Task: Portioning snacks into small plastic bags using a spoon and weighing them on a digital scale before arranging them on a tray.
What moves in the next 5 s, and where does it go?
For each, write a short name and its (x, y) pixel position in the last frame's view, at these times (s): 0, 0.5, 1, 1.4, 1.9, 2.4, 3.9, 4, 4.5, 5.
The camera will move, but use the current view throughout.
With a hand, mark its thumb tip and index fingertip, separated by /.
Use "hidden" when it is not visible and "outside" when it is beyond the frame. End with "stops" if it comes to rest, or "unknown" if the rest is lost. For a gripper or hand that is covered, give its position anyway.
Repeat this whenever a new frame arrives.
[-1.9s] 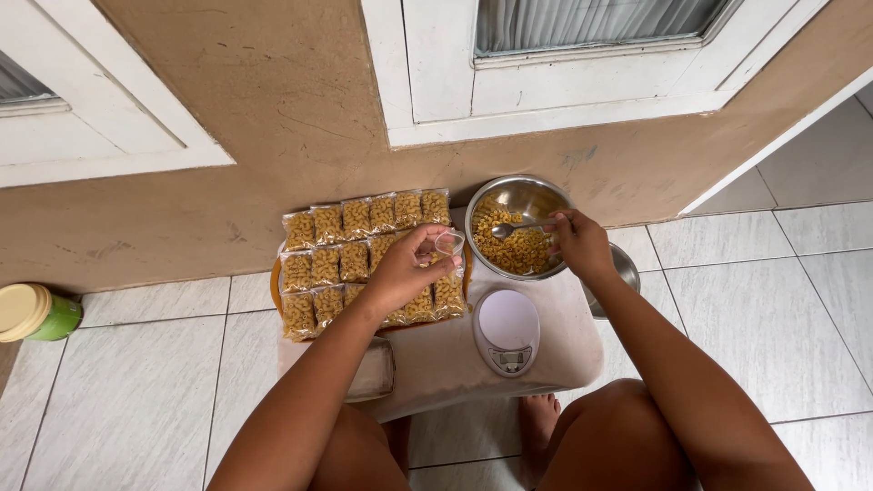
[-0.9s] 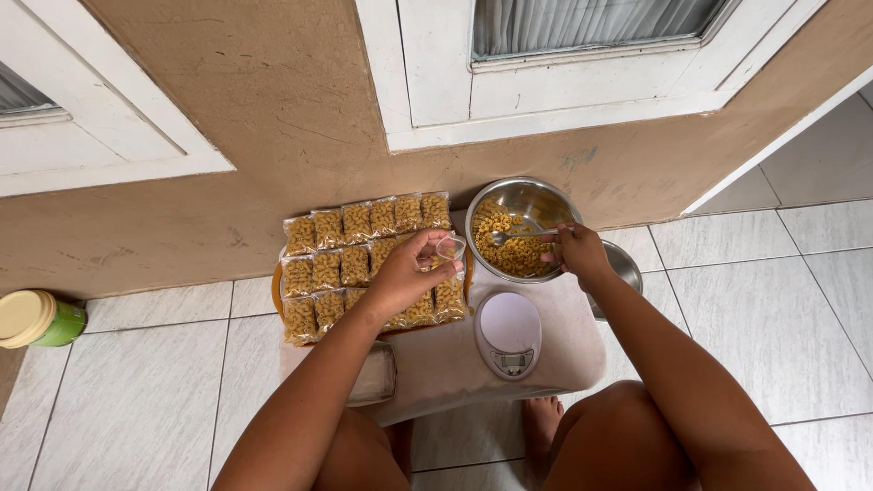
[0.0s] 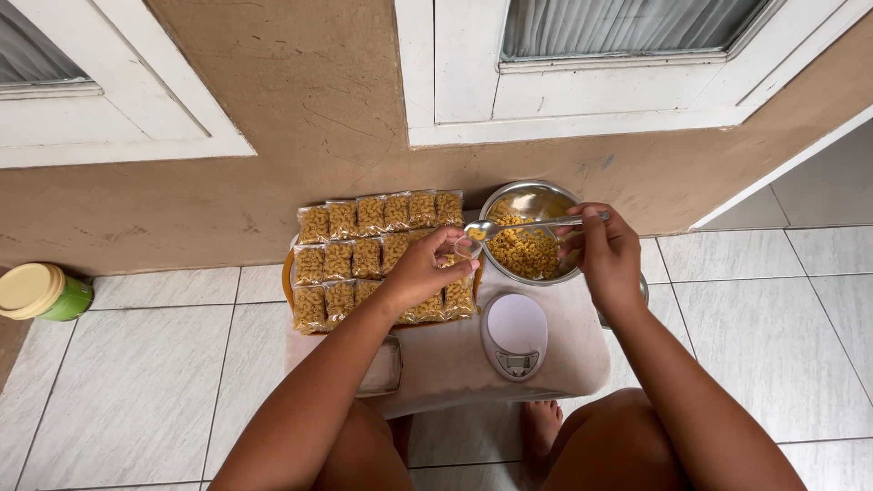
long metal spoon: (532, 224) (541, 228) (535, 238) (538, 240) (536, 241) (542, 223) (541, 240) stops
right hand: (593, 214)/(568, 214) (575, 220)/(563, 222) (576, 228)/(565, 231) (573, 230)/(562, 234) (577, 229)/(564, 234) (596, 214)/(577, 217) (572, 230)/(561, 233) (576, 230)/(564, 233) (583, 230)/(569, 233) (576, 229)/(563, 234)

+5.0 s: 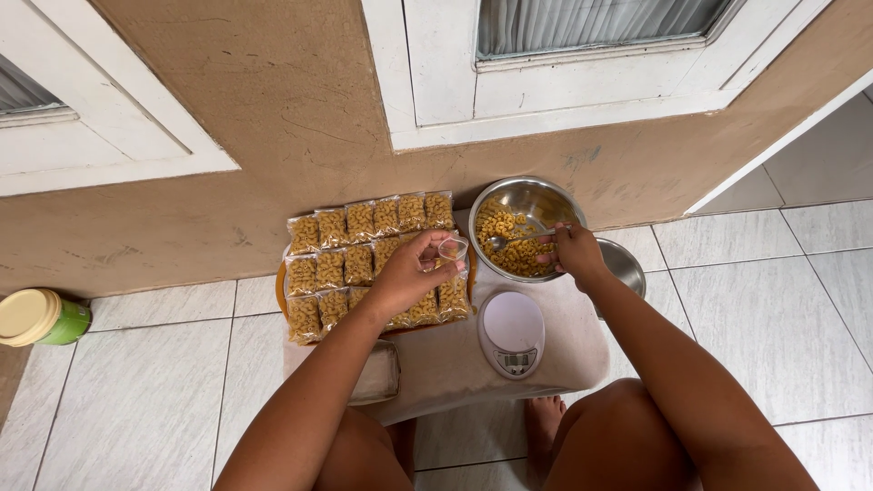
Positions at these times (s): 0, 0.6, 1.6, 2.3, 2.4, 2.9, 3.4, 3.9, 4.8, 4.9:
long metal spoon: (527, 239) (524, 240) (532, 214) (531, 228) (531, 231) (525, 237) (521, 242) (529, 227) (529, 259) (527, 261)
right hand: (562, 225)/(551, 230) (558, 226)/(546, 231) (587, 198)/(565, 202) (561, 217)/(550, 220) (558, 220)/(547, 224) (563, 223)/(549, 229) (558, 225)/(545, 231) (572, 213)/(558, 219) (547, 271)/(537, 264) (545, 282)/(535, 271)

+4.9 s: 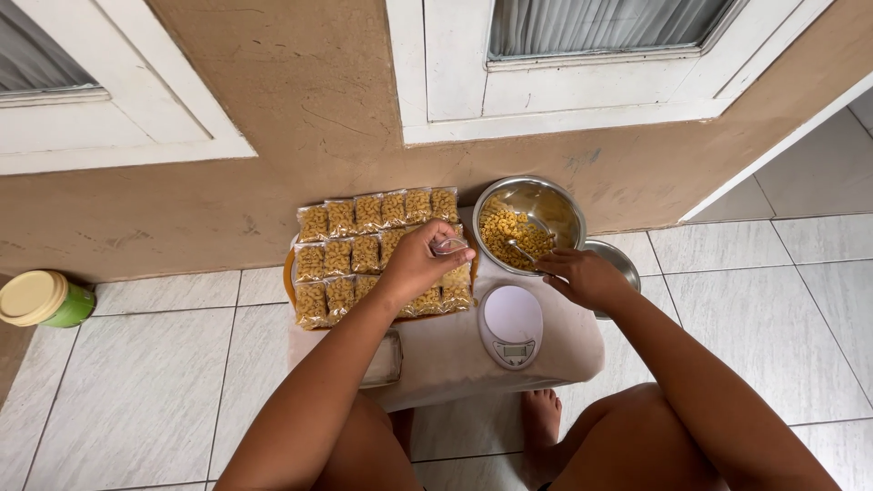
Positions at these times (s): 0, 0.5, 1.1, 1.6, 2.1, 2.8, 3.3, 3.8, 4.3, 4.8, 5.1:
small clear zip bag of snacks: (450, 248) (483, 267) (510, 277) (509, 275) (505, 272) (512, 311) (510, 309) (510, 309) (510, 309) (508, 314) (491, 284)
left hand: (467, 255)/(456, 240) (500, 272)/(484, 242) (511, 295)/(499, 286) (514, 294)/(502, 280) (500, 296)/(498, 273) (473, 318)/(466, 286) (471, 322)/(465, 291) (469, 322)/(464, 292) (468, 323)/(463, 293) (469, 323)/(464, 297) (482, 312)/(469, 266)
right hand: (547, 276)/(537, 266) (490, 294)/(494, 288) (527, 255)/(516, 257) (522, 260)/(516, 251) (510, 272)/(509, 252) (518, 296)/(513, 296) (518, 283)/(517, 278) (522, 272)/(524, 272) (512, 287)/(509, 279) (514, 291)/(518, 287) (507, 287)/(513, 284)

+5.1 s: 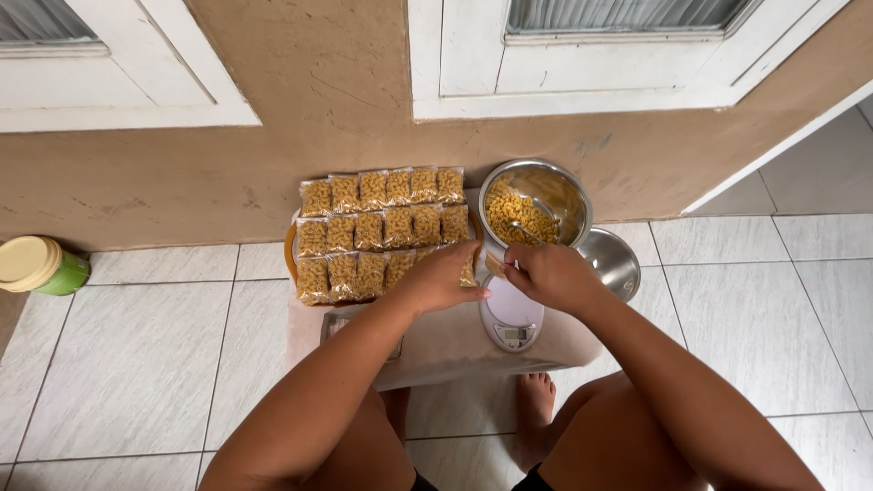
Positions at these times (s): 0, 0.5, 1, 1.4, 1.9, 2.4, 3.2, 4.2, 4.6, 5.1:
long metal spoon: (535, 237) (535, 237) (532, 237) (531, 236) (540, 210) (553, 203) (530, 217) (578, 193) (563, 193) (523, 227)
small clear zip bag of snacks: (496, 266) (489, 248) (476, 230) (459, 222) (451, 224) (464, 236) (467, 245) (465, 237) (467, 238) (472, 252)
left hand: (487, 293)/(474, 247) (504, 274)/(486, 227) (493, 250)/(483, 215) (473, 240)/(462, 205) (464, 240)/(453, 207) (473, 255)/(468, 223) (481, 263)/(477, 231) (476, 254)/(469, 223) (476, 255)/(470, 226) (489, 268)/(482, 236)
right hand: (512, 269)/(517, 267) (501, 256)/(512, 264) (532, 220)/(536, 215) (540, 248)/(544, 237) (556, 221)/(547, 216) (594, 192)/(565, 202) (560, 200)/(533, 215) (614, 181)/(588, 190) (601, 183)/(575, 195) (550, 213)/(529, 230)

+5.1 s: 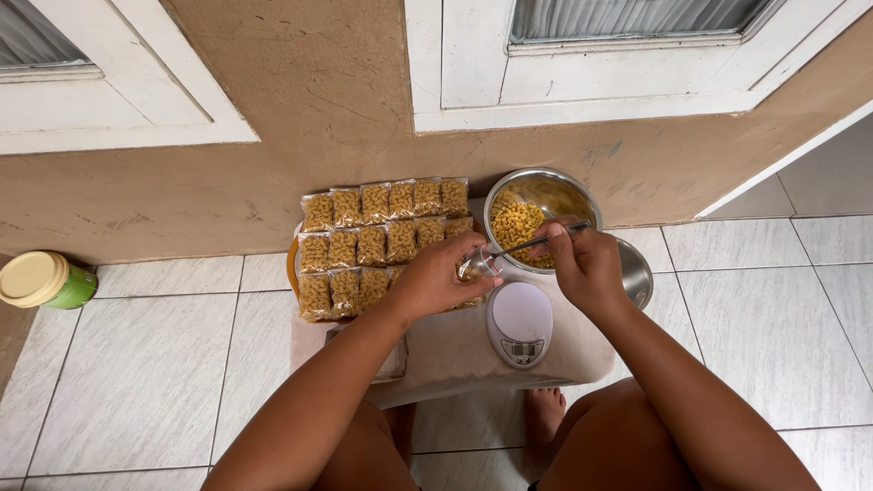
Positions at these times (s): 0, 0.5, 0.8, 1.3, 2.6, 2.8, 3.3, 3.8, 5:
long metal spoon: (529, 244) (538, 236) (543, 236) (535, 239) (569, 206) (558, 228) (548, 254) stops
small clear zip bag of snacks: (476, 267) (477, 268) (478, 267) (476, 269) (467, 251) (465, 245) (493, 261) (510, 289) (519, 309)
left hand: (494, 284)/(487, 250) (494, 285)/(488, 251) (493, 284)/(487, 251) (494, 287)/(488, 253) (479, 267)/(468, 237) (470, 242)/(467, 232) (486, 261)/(484, 258) (505, 283)/(502, 280) (470, 305)/(471, 291)
right hand: (558, 227)/(536, 244) (572, 212)/(547, 230) (576, 210)/(549, 227) (567, 211)/(542, 231) (589, 205)/(583, 209) (559, 240)/(553, 234) (540, 285)/(539, 253) (524, 280)/(518, 268) (527, 288)/(513, 274)

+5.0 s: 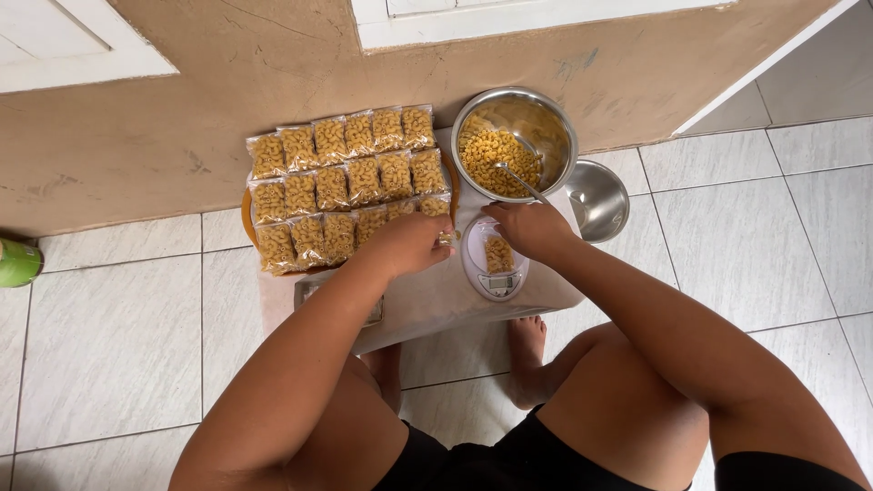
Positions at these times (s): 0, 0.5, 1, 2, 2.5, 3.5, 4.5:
small clear zip bag of snacks: (498, 250) (499, 252) (462, 243) (464, 219) (467, 216) (467, 198) (462, 202)
left hand: (445, 249)/(446, 234) (446, 252)/(447, 233) (453, 234)/(462, 223) (441, 214)/(452, 206) (448, 215)/(460, 207) (463, 230)/(458, 203) (459, 211)/(461, 188)
right hand: (506, 226)/(490, 213) (508, 233)/(501, 223) (480, 231)/(478, 228) (495, 207)/(488, 204) (485, 208)/(480, 205) (482, 222)/(481, 180) (481, 228)/(476, 194)

